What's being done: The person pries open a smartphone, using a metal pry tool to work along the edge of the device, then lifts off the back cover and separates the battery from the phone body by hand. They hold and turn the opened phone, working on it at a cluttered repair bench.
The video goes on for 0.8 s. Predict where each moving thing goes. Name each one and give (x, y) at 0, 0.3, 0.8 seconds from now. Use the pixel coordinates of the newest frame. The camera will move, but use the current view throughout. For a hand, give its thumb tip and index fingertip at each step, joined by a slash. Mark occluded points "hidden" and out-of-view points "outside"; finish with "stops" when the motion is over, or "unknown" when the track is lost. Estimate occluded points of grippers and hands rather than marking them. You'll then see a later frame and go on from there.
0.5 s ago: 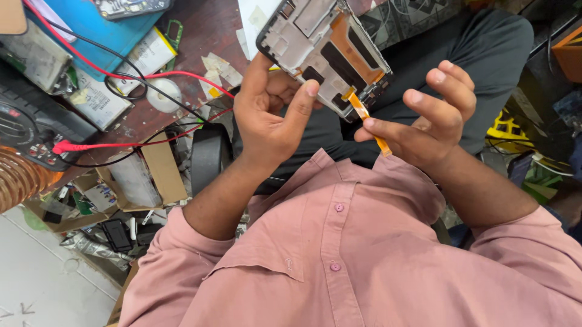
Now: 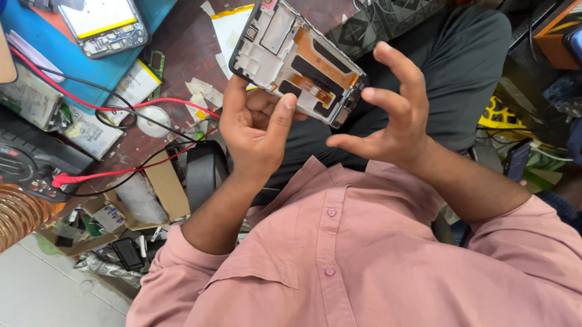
opened smartphone frame with orange flex cable: (298, 62) (304, 67) outside
left hand: (289, 99)/(260, 60) (295, 104)/(269, 75) (342, 138)/(350, 117)
right hand: (329, 141)/(371, 88) (330, 119)/(362, 83) outside

